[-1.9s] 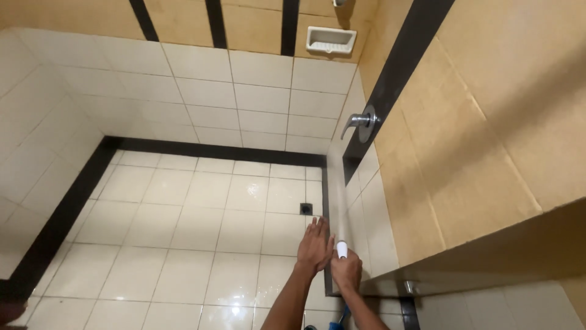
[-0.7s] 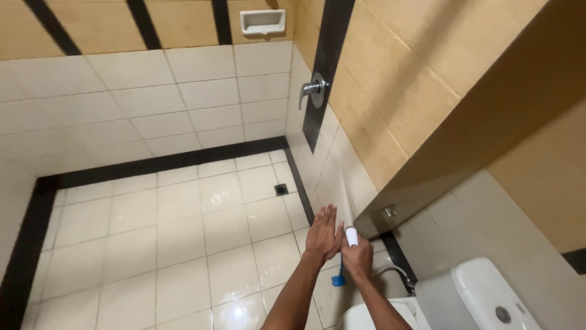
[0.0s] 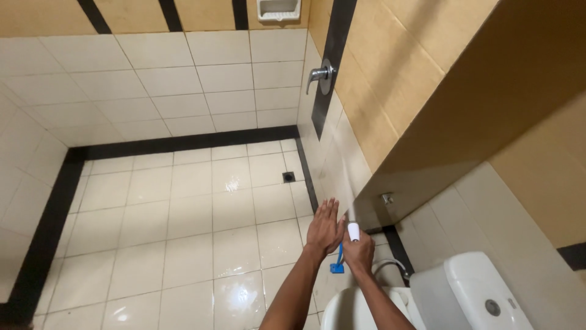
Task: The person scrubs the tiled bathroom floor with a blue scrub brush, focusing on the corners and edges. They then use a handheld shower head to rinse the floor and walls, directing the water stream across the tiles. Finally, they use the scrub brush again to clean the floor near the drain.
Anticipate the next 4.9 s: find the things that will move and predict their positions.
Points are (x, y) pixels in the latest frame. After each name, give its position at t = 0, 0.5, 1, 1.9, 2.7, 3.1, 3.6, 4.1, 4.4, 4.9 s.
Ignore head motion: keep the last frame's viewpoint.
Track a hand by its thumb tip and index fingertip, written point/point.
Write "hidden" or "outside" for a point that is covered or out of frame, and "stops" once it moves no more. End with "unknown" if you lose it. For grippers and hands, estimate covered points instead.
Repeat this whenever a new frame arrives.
white handheld sprayer with hose: (354, 234) (348, 253) (345, 266) (346, 266) (333, 227) (338, 225) (337, 221) (326, 227) (327, 230) (337, 209)
left hand: (343, 218)/(335, 201) (340, 237)/(333, 222) (338, 250)/(331, 235) (338, 252)/(330, 236) (324, 213)/(315, 194) (327, 210)/(318, 189) (327, 207)/(318, 186) (316, 215)/(307, 198) (317, 218)/(308, 202) (327, 197)/(317, 179)
right hand: (344, 227)/(347, 233) (340, 250)/(343, 257) (337, 264)/(339, 272) (336, 265)/(341, 275) (324, 225)/(328, 228) (329, 221)/(332, 225) (330, 218)/(332, 222) (318, 225)/(321, 232) (319, 228)/(323, 232) (329, 209)/(331, 208)

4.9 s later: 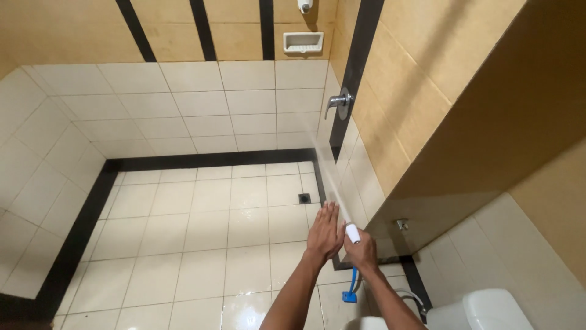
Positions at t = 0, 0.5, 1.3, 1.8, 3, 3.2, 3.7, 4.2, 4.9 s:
white handheld sprayer with hose: (353, 235) (359, 228) (335, 246) (358, 260) (328, 253) (321, 247) (319, 245) (336, 229) (333, 227)
left hand: (343, 222)/(335, 204) (350, 214)/(340, 194) (323, 237)/(313, 221) (347, 247)/(342, 232) (317, 241)/(308, 227) (309, 237)/(301, 222) (306, 238)/(294, 224) (322, 223)/(309, 207) (319, 219)/(306, 203)
right hand: (345, 234)/(347, 234) (351, 225)/(353, 226) (327, 246)/(330, 247) (350, 256)/(355, 265) (321, 253)/(325, 255) (314, 247)/(317, 249) (310, 241)/(315, 244) (328, 230)/(332, 233) (325, 226)/(330, 231)

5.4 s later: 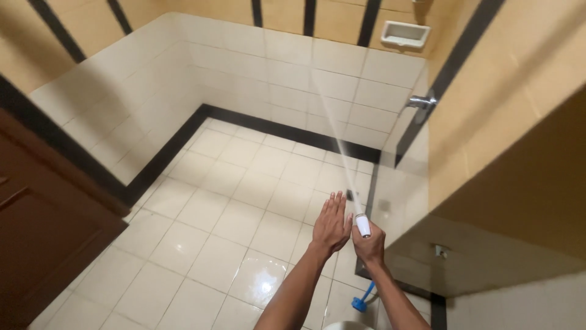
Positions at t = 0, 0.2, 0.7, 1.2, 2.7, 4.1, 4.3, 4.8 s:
white handheld sprayer with hose: (363, 226) (383, 234) (396, 241) (354, 238) (379, 288) (379, 294) (380, 299) (393, 319)
left hand: (351, 215)/(343, 195) (371, 220)/(365, 200) (384, 226)/(378, 205) (342, 229)/(333, 211) (371, 274)/(368, 255) (376, 272)/(382, 254) (380, 276)/(386, 258) (395, 296)/(404, 276)
right hand: (355, 224)/(359, 230) (374, 229)/(376, 236) (388, 237)/(390, 243) (346, 237)/(351, 245) (370, 284)/(370, 293) (373, 285)/(375, 292) (373, 290)/(372, 296) (387, 309)/(386, 314)

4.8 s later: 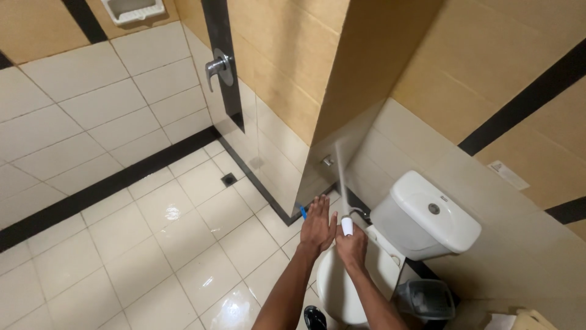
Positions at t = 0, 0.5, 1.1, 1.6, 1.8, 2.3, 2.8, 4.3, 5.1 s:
white handheld sprayer with hose: (347, 227) (348, 225) (328, 227) (309, 233) (310, 232) (312, 228) (315, 220) (351, 176) (339, 143)
left hand: (336, 214)/(326, 197) (336, 210)/(326, 193) (316, 214)/(305, 198) (297, 222)/(286, 207) (298, 220)/(287, 206) (300, 218)/(288, 204) (302, 211)/(290, 199) (336, 179)/(329, 167) (336, 165)/(328, 150)
right hand: (339, 227)/(341, 230) (340, 224)/(341, 226) (321, 225)/(324, 228) (302, 231)/(305, 234) (302, 230)/(306, 234) (304, 227)/(308, 232) (306, 221)/(309, 224) (345, 171)/(349, 179) (332, 151)/(335, 146)

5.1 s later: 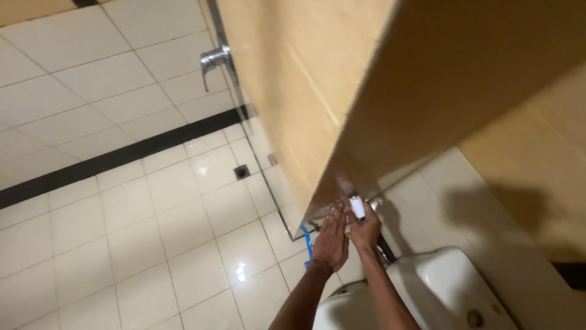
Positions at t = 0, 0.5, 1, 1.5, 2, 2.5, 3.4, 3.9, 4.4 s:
white handheld sprayer with hose: (358, 208) (364, 214) (351, 211) (350, 208) (342, 205) (337, 197) stops
left hand: (347, 235)/(342, 210) (344, 236)/(341, 212) (339, 236)/(334, 215) (336, 234)/(331, 212) (327, 234)/(322, 222) (278, 269)/(274, 259) (276, 257)/(279, 242) (290, 247)/(293, 234) (294, 243)/(297, 232)
right hand: (347, 210)/(354, 203) (353, 213)/(360, 207) (341, 210)/(350, 204) (342, 207)/(353, 198) (335, 206)/(341, 200) (330, 253)/(343, 253) (288, 256)/(284, 255) (298, 241)/(293, 237) (309, 239)/(300, 231)

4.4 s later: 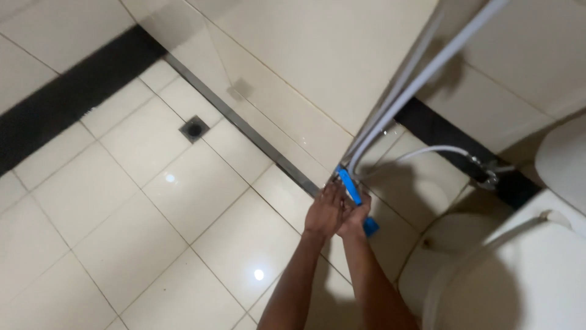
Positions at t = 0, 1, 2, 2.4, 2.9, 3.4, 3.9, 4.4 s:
blue long-handled scrub brush: (356, 198) (267, 326) outside outside outside outside (186, 288) (229, 241)
left hand: (344, 206)/(341, 187) outside/(182, 323) outside outside outside outside (75, 283)/(125, 226) (189, 227)/(202, 206)
right hand: (361, 190)/(339, 184) (259, 321)/(244, 305) outside outside outside outside (128, 308)/(119, 329) (203, 257)/(204, 271)

